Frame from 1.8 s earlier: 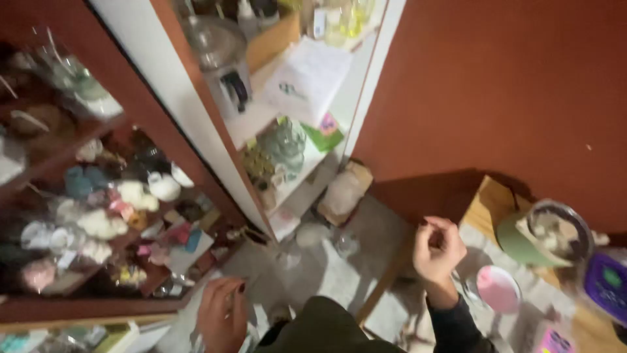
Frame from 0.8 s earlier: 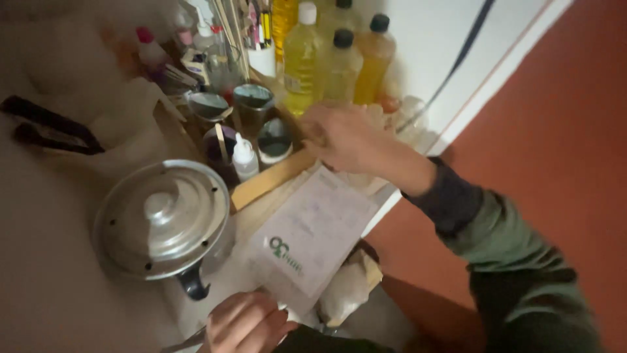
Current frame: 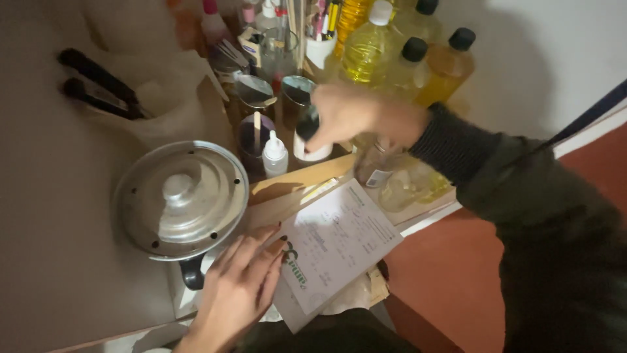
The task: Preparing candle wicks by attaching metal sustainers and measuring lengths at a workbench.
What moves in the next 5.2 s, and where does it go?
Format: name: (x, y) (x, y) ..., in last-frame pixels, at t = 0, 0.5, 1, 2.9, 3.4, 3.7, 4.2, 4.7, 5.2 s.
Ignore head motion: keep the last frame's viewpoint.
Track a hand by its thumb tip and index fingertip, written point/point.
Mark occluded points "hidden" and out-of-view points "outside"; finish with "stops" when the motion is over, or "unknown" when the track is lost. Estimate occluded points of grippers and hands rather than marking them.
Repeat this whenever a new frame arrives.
white jar with dark top: (312, 137) (292, 138) hidden (313, 149) (313, 149) (313, 149) (313, 149) hidden hidden
black needle-nose pliers: hidden hidden hidden hidden hidden hidden (536, 242) outside outside
left hand: (277, 261)/(279, 244) (271, 273)/(273, 258) (279, 292)/(281, 281) (281, 322)/(285, 317) (286, 342)/(286, 335) outside outside outside outside
right hand: (313, 150)/(331, 121) (295, 145)/(316, 118) (263, 182)/(267, 162) (287, 37)/(289, 36) unknown

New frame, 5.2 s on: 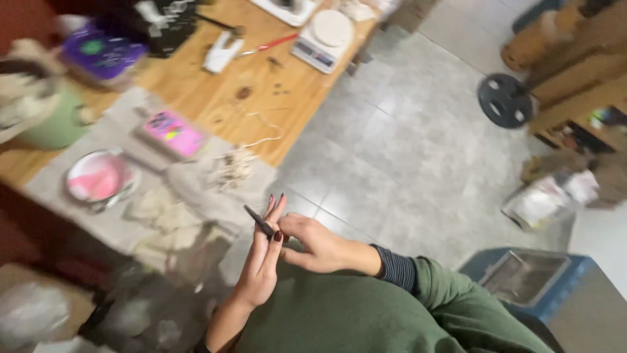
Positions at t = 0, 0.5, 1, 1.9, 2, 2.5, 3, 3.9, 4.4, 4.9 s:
black needle-nose pliers: (263, 224) (370, 150) (388, 110) (368, 75) (371, 76) (377, 81) (379, 79) (375, 64) (329, 102) (325, 95)
short wick with metal sustainer: hidden (277, 65) (268, 76) outside outside (345, 9) (347, 22) (304, 51) (276, 91) (276, 91)
left hand: (279, 232)/(279, 202) (327, 146)/(320, 133) (276, 99)/(276, 97) (339, 65)/(338, 49) (342, 65)/(339, 50) (347, 65)/(345, 47) (345, 66)/(342, 50) (309, 64)/(312, 55) (282, 100)/(279, 94) (263, 143)/(260, 140)
right hand: (281, 255)/(279, 240) (374, 161)/(367, 171) (390, 113)/(381, 127) (398, 57)/(372, 42) (400, 58)/(376, 43) (406, 64)/(390, 51) (409, 55)/(393, 45) (386, 70)/(389, 73) (340, 110)/(336, 94) (330, 109)/(329, 88)

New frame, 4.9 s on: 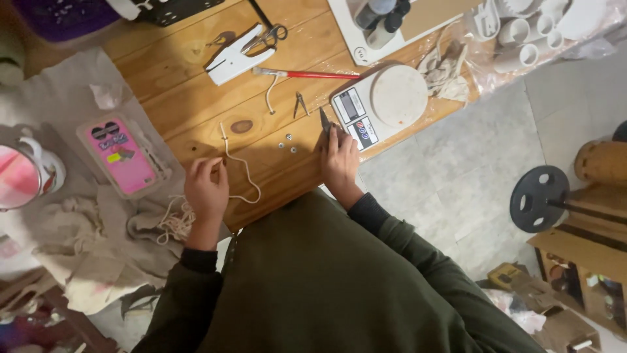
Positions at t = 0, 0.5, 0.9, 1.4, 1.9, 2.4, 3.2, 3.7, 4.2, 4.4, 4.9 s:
black needle-nose pliers: (326, 126) (321, 131) (323, 130) (318, 133) (313, 135) stops
white waxed wick with metal sustainer: (224, 138) (221, 143) (220, 142) (209, 168) (218, 172) (220, 154) (220, 146) (216, 150) (216, 149) (225, 131) (229, 110)
left hand: (221, 163)/(218, 159) (217, 151)/(215, 145) (221, 148)/(223, 144) (213, 178)/(214, 171) (221, 181)/(220, 175) (224, 169)/(223, 163) (225, 165)/(223, 159) (220, 167)/(221, 160) (219, 166)/(219, 159) (227, 153)/(227, 145) (230, 128)/(232, 121)
right hand: (323, 148)/(334, 125) (324, 146)/(326, 136) (308, 154)/(312, 154) (300, 115)/(297, 108) (262, 105)/(272, 107) outside outside outside outside (249, 81)/(239, 73) (278, 43)/(275, 19)

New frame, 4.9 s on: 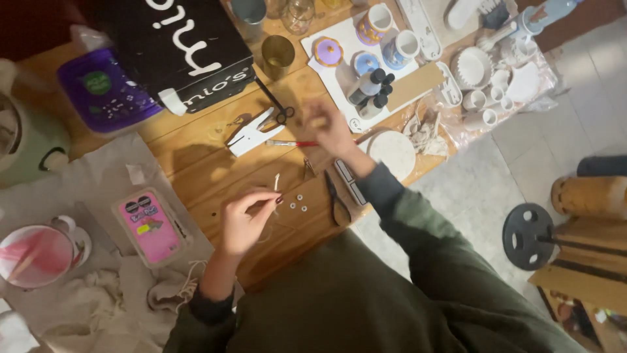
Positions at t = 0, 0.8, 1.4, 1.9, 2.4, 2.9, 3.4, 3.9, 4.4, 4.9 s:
white waxed wick with metal sustainer: (276, 185) (196, 289) (242, 226) (254, 213) (251, 215) (254, 214) (254, 216) (244, 221) (229, 247) (235, 246)
amber glass cup: (277, 56) (246, 211) (242, 218) (246, 218) (246, 218) (246, 218) (246, 218) (251, 217) (294, 155) (311, 130)
left hand: (272, 199)/(275, 194) (200, 306)/(199, 297) (242, 239)/(242, 234) (254, 236)/(256, 231) (253, 234)/(254, 228) (249, 238)/(257, 231) (255, 241)/(259, 236) (244, 243)/(246, 240) (228, 259)/(230, 253) (240, 267)/(238, 258)
right hand: (303, 127)/(300, 110) (257, 190)/(258, 189) (253, 201)/(254, 201) (257, 196)/(254, 195) (250, 199)/(249, 195) (249, 198)/(248, 195) (248, 199)/(249, 197) (259, 205)/(251, 195) (303, 162)/(302, 157) (315, 148)/(313, 141)

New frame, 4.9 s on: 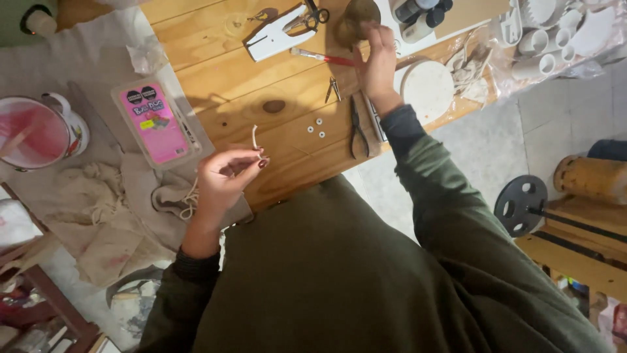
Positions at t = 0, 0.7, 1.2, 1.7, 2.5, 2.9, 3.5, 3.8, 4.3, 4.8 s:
white waxed wick with metal sustainer: (255, 140) (268, 147) (269, 150) (271, 151) (236, 147) (237, 139) (218, 128) (209, 132) (255, 177) (261, 181)
amber glass cup: (361, 22) (346, 32) stops
black wick trimmer scissors: (315, 12) (315, 12) (315, 12) (315, 12) (315, 12) outside outside (387, 55) (324, 220) (319, 211)
left hand: (257, 164)/(257, 154) (257, 181)/(263, 171) (262, 185)/(267, 180) (262, 186)/(268, 183) (234, 162)/(238, 155) (237, 160)/(240, 147) (227, 160)/(229, 144) (211, 169)/(214, 154) (235, 227)/(250, 205) (240, 238)/(255, 218)
right hand: (359, 49)/(360, 37) (290, 126)/(264, 124) (274, 132)/(270, 128) (276, 132)/(272, 129) (343, 110)/(342, 104) (300, 2)/(300, 2) (314, 3)/outside (398, 58)/(396, 40) (425, 182)/(371, 154) (415, 177)/(365, 147)

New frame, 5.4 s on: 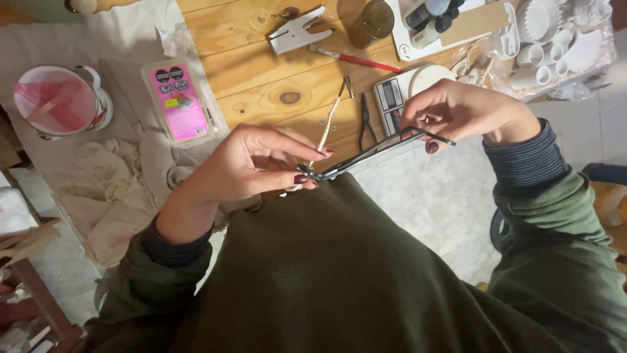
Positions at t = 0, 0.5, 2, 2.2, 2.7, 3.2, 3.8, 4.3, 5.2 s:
black needle-nose pliers: (365, 122) (365, 122) (365, 122) (365, 122) (365, 122) (365, 122) (365, 122) (367, 126) (401, 124)
white waxed wick with metal sustainer: (329, 122) (328, 122) (286, 95) (322, 125) (347, 151) (348, 153) (347, 150) (290, 154) (344, 198)
black wick trimmer scissors: (370, 153) (371, 151) (266, 76) stops
left hand: (298, 179)/(315, 160) (300, 178)/(317, 157) (282, 139)/(291, 110) (306, 170)/(317, 151) (330, 201)/(339, 198) (329, 209)/(342, 201) (328, 209)/(341, 202) (281, 176)/(282, 171) (334, 218)/(326, 216)
right hand: (436, 143)/(405, 123) (433, 151)/(403, 126) (300, 103)/(289, 90) (339, 127)/(315, 121) (356, 179)/(347, 175) (359, 168)/(346, 170) (359, 165)/(346, 165) (375, 145)/(383, 134) (395, 140)/(387, 143)

